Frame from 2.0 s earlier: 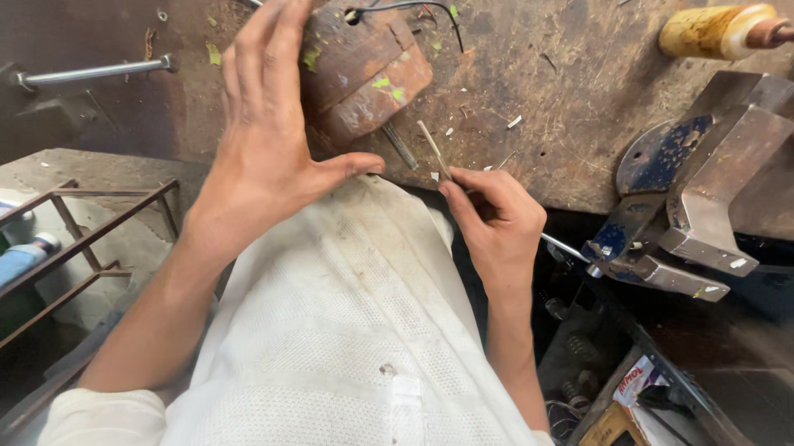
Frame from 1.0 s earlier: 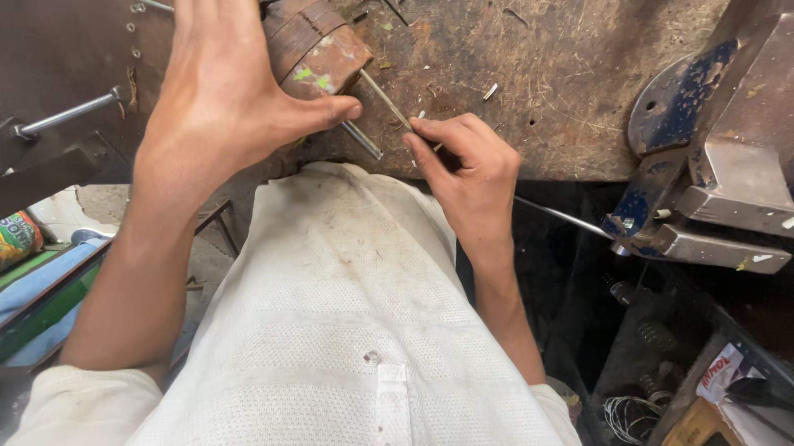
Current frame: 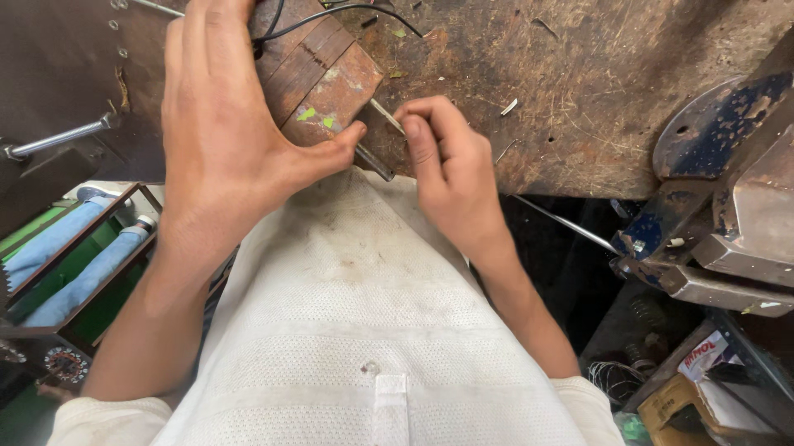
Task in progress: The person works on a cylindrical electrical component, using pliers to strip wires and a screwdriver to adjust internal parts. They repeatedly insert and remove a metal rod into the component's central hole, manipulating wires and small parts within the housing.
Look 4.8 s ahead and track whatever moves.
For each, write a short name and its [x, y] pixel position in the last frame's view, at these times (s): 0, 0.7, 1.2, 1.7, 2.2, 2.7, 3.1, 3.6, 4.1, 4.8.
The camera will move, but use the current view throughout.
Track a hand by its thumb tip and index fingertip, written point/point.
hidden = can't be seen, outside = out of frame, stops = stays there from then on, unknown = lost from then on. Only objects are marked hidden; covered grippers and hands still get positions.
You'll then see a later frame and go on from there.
rusty cylindrical electric motor: [313, 74] [307, 65] [307, 65] [292, 85] [257, 146] [258, 139] [244, 141] [254, 135] [255, 118] [312, 88]
long steel bolt: [388, 118] [379, 117] [448, 89] [449, 74] [461, 87] stops
long steel bolt: [159, 7] [159, 7] [159, 7] [159, 7] [159, 7] [159, 7] [159, 7] [163, 8] [283, 65] [428, 133]
left hand: [340, 133]/outside [340, 133]/outside [333, 128]/outside [339, 149]/outside [262, 174]/[179, 48] [221, 150]/[233, 68] [236, 174]/[204, 74] [302, 198]/[182, 63] [314, 178]/[168, 52] [348, 142]/[240, 37]
right hand: [403, 125]/[400, 121] [396, 125]/[396, 128] [457, 112]/[469, 105] [426, 148]/[438, 122] [302, 257]/[358, 135] [297, 210]/[291, 96] [306, 185]/[261, 99] outside unknown

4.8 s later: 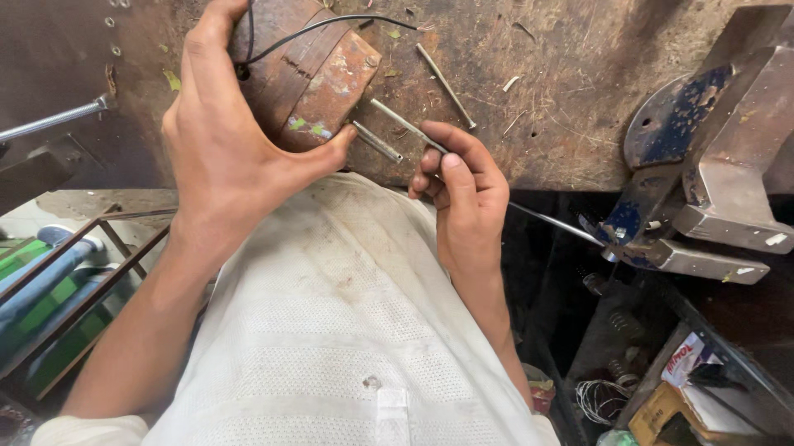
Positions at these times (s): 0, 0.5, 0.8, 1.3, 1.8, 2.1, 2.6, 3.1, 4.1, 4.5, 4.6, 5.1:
rusty cylindrical electric motor: [304, 72] [305, 69] [308, 69] [304, 75] [301, 70] [298, 70] [296, 73] [297, 71] [284, 67] [285, 52] [288, 48] [291, 31]
long steel bolt: [412, 129] [398, 131] [379, 129] [379, 128] [377, 125] [379, 130] [385, 134] [394, 132] [376, 123] [362, 119] stops
left hand: [338, 130]/[235, 15] [341, 135]/[237, 22] [345, 130]/[246, 20] [339, 135]/[236, 23] [338, 135]/[232, 23] [334, 135]/[227, 22] [336, 132]/[220, 20] [334, 136]/[217, 19] [334, 140]/[190, 13] [327, 132]/outside [328, 133]/outside [323, 123]/outside
right hand: [450, 161]/[435, 132] [436, 160]/[423, 132] [402, 157]/[403, 133] [392, 147]/[394, 122] [387, 141]/[387, 111] [361, 119]/[371, 98] [360, 117]/[373, 111] [363, 117]/[377, 116] [378, 132]/[382, 116] [357, 112]/[362, 112] [356, 109]/[357, 115] [358, 87]/[355, 128]

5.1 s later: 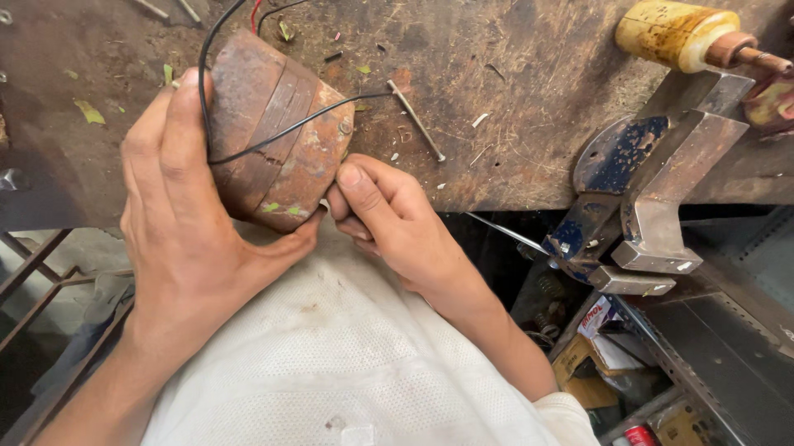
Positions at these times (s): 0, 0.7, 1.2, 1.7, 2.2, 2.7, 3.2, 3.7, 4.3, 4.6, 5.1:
rusty cylindrical electric motor: [279, 130] [251, 165] [225, 185] [218, 176] [271, 181] [288, 194] [316, 182] [318, 180] [316, 180] [310, 177] [305, 195]
long steel bolt: [151, 7] [151, 7] outside [347, 81] [490, 160] [481, 156] [450, 181] [412, 147] [401, 112] [420, 138] [396, 111]
left hand: [311, 209]/[177, 86] [308, 248]/[144, 115] [299, 261]/[110, 142] [297, 237]/[86, 144] [295, 227]/[158, 159] [303, 230]/[216, 202] [323, 213]/[218, 168] [335, 218]/[231, 168] [335, 226]/[240, 175] [337, 219]/[227, 175] [344, 247]/[221, 163]
right hand: [352, 173]/[346, 209] [348, 197]/[346, 186] outside unknown

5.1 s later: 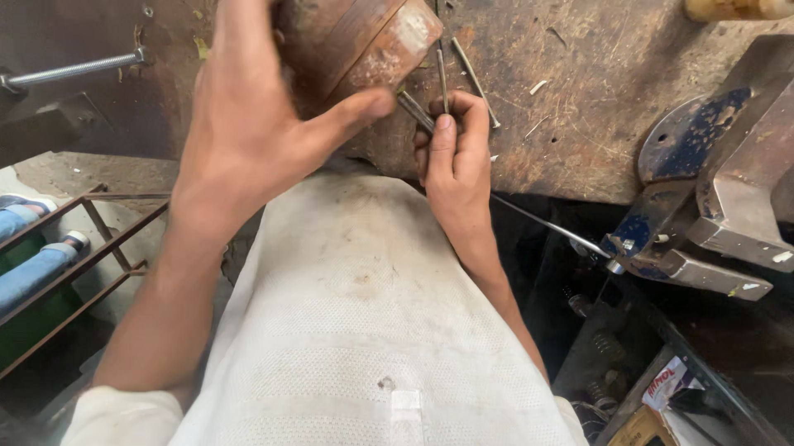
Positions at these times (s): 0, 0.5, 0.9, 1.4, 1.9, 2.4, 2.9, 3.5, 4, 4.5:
rusty cylindrical electric motor: [354, 43] [357, 67] [345, 85] [336, 99] [331, 98] [327, 85] [315, 66] [329, 67] [316, 47] [297, 42]
long steel bolt: [443, 83] [404, 146] [378, 149] [361, 145] [355, 133] [355, 134] [346, 136] [366, 121] [352, 114] [328, 107]
left hand: [382, 124]/outside [359, 132]/[252, 46] [353, 139]/[254, 66] [349, 132]/[263, 77] [345, 127]/[260, 77] [345, 121]/[232, 55] [337, 122]/[209, 36] [332, 127]/[231, 16] [335, 131]/outside [337, 130]/outside
right hand: [439, 118]/[436, 105] [431, 163]/[428, 136] [400, 174]/[396, 149] [365, 156]/[372, 136] [367, 151]/[375, 137] [355, 144]/[365, 133] [338, 134]/[348, 125] [360, 141]/[394, 94] [352, 121]/[366, 102] [334, 109]/[321, 63]

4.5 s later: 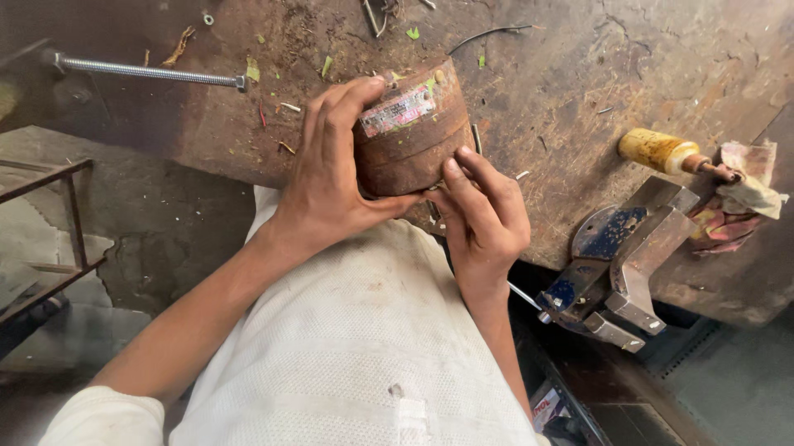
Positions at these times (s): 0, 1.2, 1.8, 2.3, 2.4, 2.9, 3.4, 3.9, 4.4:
rusty cylindrical electric motor: [412, 126] [415, 127] [427, 112] [446, 113] [449, 113] [416, 124] stops
long steel bolt: [434, 187] [445, 187] [445, 172] hidden hidden hidden hidden hidden hidden
long steel bolt: hidden hidden hidden hidden hidden outside outside [370, 32] [318, 186]
left hand: [422, 199]/[370, 83] [407, 196]/[386, 77] [436, 181]/[405, 62] [444, 163]/[418, 50] [453, 170]/[419, 48] [344, 171]/[319, 94] [336, 32]/outside [349, 10]/[363, 8] [304, 176]/[307, 173]
right hand: [431, 186]/[449, 160] [449, 183]/[468, 155] [462, 165]/[473, 140] [487, 200]/[501, 185] [458, 198]/[478, 175] [493, 186]/[509, 167] [502, 187]/[506, 175] [514, 192]/[517, 183] [343, 256]/[356, 214]

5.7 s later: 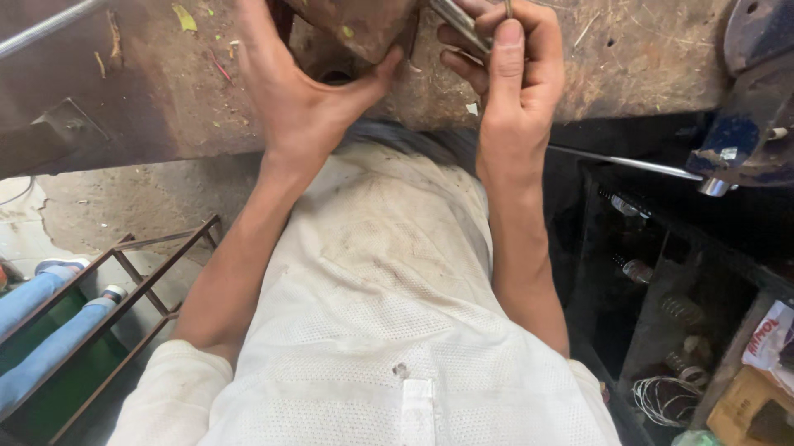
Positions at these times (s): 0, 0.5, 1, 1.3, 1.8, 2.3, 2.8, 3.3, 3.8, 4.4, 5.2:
rusty cylindrical electric motor: [354, 22] [385, 12] [383, 18] [363, 24] [364, 40] [353, 44] [341, 14] outside outside outside [382, 9]
long steel bolt: [509, 9] [475, 13] [466, 79] [424, 75] [416, 76] [406, 70] [393, 73] [384, 83] [386, 82] [419, 92] [535, 0]
left hand: [395, 64]/outside [387, 67]/outside [385, 90]/outside [381, 86]/outside [387, 96]/[296, 4] [380, 90]/[283, 13] [374, 81]/[262, 1] [357, 87]/outside [346, 87]/outside [361, 84]/outside [392, 87]/outside
right hand: [510, 38]/[487, 35] [488, 50]/[465, 47] [489, 112]/[490, 88] [449, 108]/[450, 78] [432, 90]/[428, 83] [420, 86]/[422, 97] [406, 85]/[407, 65] [392, 93]/[399, 94] [393, 84]/[402, 74] [451, 114]/[454, 111] [532, 19]/outside

